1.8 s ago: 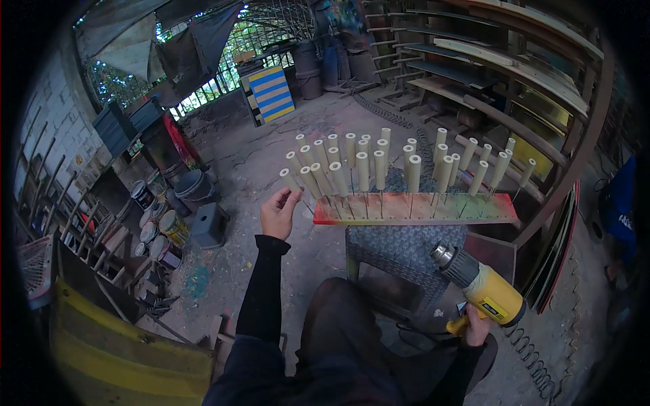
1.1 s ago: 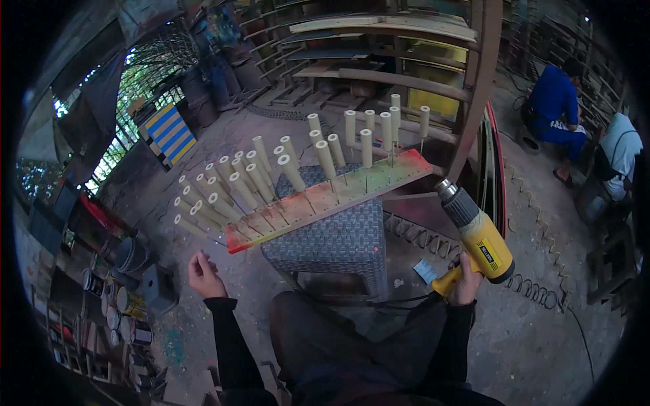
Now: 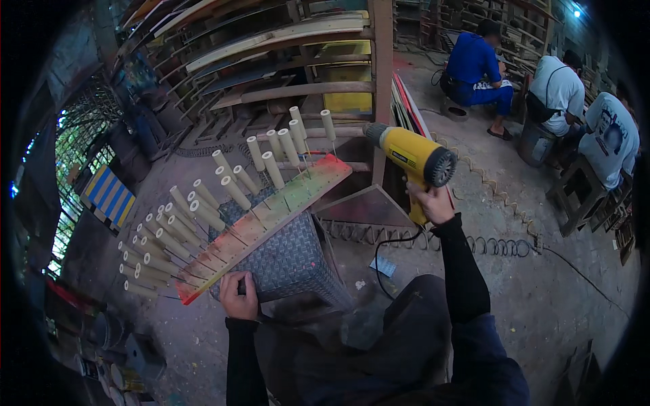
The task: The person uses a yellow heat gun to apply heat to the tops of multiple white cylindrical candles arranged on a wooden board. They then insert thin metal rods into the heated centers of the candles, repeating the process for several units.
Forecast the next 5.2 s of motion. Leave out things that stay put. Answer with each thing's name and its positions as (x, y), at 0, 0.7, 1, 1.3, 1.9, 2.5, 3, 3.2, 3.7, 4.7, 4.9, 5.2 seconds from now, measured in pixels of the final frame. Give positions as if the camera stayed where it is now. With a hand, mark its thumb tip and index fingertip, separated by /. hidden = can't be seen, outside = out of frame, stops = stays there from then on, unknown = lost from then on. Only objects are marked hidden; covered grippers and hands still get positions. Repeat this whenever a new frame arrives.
yellow heat gun: (414, 157) (360, 117) (355, 111) stops
paint-stained wooden board with candles: (266, 223) (266, 223) (266, 223) (266, 223) (266, 223) (266, 223) (265, 226) (265, 233) (281, 233) (259, 243) stops
left hand: (248, 277)/(246, 276) (248, 273)/(245, 275) (244, 276)/(243, 277) (245, 274)/(243, 275) (247, 274)/(245, 276) (164, 310)/(165, 302) (185, 294)/(183, 285) (195, 312)/(191, 303) (198, 338)/(186, 332) (180, 331)/(173, 314) (181, 329)/(174, 312) (186, 327)/(178, 312)
right hand: (409, 188)/(409, 173) (351, 135)/(360, 122) (347, 129)/(360, 116) (353, 126)/(365, 118) (351, 132)/(367, 131) (346, 191)/(347, 197) (326, 179)/(328, 180) (316, 172)/(316, 174) (314, 167)/(315, 165) (274, 200)/(271, 195) (193, 227)/(185, 215) (185, 247)/(191, 215)

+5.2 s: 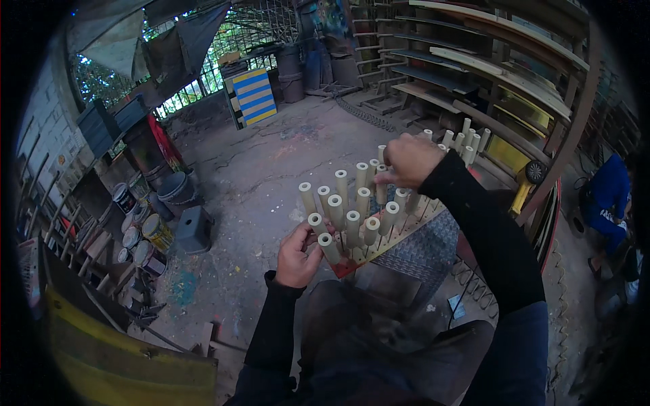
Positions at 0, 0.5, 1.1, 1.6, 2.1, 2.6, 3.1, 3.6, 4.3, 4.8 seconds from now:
white candle on a rod: (382, 185) (385, 185) (394, 166) (475, 106) (537, 171) (491, 231) (521, 177) (500, 146) (487, 143) (490, 144)
left hand: (321, 240)/(325, 224) (328, 245)/(328, 231) (324, 255)/(323, 240) (312, 255)/(311, 242) (323, 310)/(332, 299) (437, 294)/(445, 298) (394, 317)/(395, 309) (365, 336)/(364, 332) stops
right hand: (380, 182)/(399, 163) (390, 190)/(383, 181) (404, 172)/(395, 158) (482, 115)/(470, 99) (549, 175)/(543, 148) (474, 256)/(468, 235) (488, 200)/(487, 190) (478, 169)/(479, 163) (471, 171)/(475, 166) (477, 175)/(478, 172)

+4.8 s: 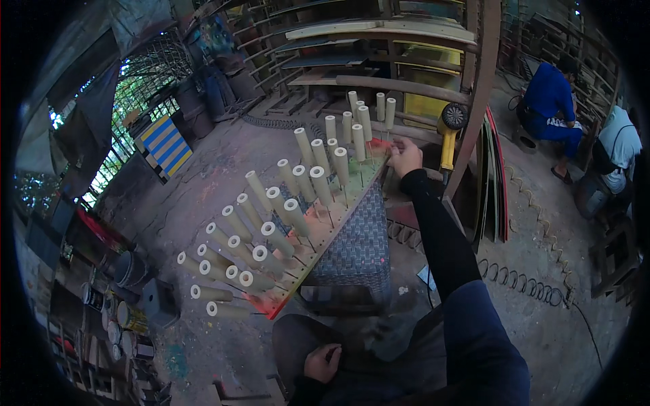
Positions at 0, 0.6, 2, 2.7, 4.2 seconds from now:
white candle on a rod: hidden hidden (438, 175) (389, 119) (379, 121)
left hand: (340, 350)/(339, 347) (333, 344)/(333, 340) (294, 345)/(296, 343) (301, 348)/(302, 348) (255, 310)/(241, 301)
right hand: (392, 147)/(392, 143) (343, 240)/(345, 235) (395, 193)/(394, 192) (381, 155)/(383, 153) (257, 287)/(255, 266)

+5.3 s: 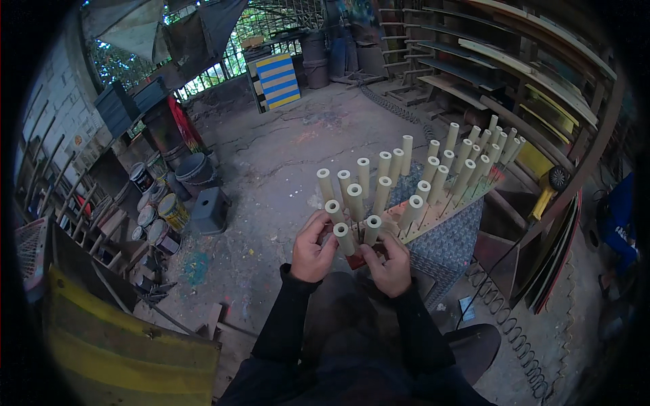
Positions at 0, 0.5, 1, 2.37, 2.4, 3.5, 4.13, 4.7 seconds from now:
white candle on a rod: (372, 231) (372, 233) (383, 222) (383, 222) (383, 222) (383, 222) hidden hidden
white candle on a rod: (420, 196) (420, 196) (420, 196) (434, 191) (434, 191) (436, 193) (542, 227) (543, 175)
left hand: (337, 236)/(339, 215) (336, 240)/(339, 219) (319, 248)/(318, 238) (304, 253)/(307, 249) (304, 253)/(306, 250) (355, 267)/(335, 237) (333, 254)/(321, 223) (320, 238)/(312, 204)
right hand: (365, 246)/(368, 231) (382, 253)/(383, 237) (424, 224)/(432, 208) (413, 228)/(418, 224) (412, 228)/(418, 223) (416, 227)/(420, 226) (486, 224)/(487, 220) (511, 197)/(511, 196)

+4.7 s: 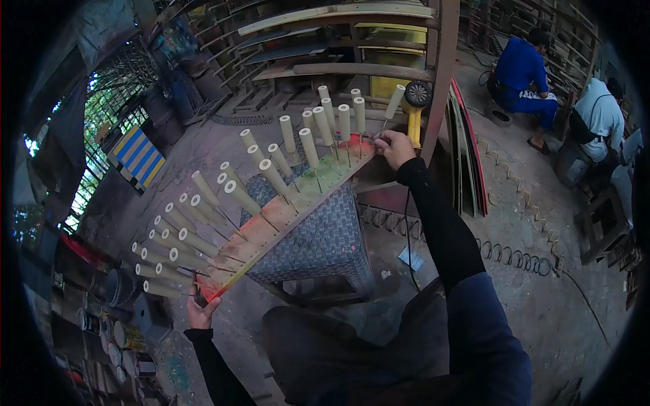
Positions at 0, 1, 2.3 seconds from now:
white candle on a rod: (394, 103) (373, 103) (410, 110)
left hand: (220, 300)/(198, 273) (219, 299)/(198, 272) (188, 307)/(182, 291)
right hand: (377, 142)/(378, 141) (373, 144)/(377, 143) (398, 160)/(394, 148)

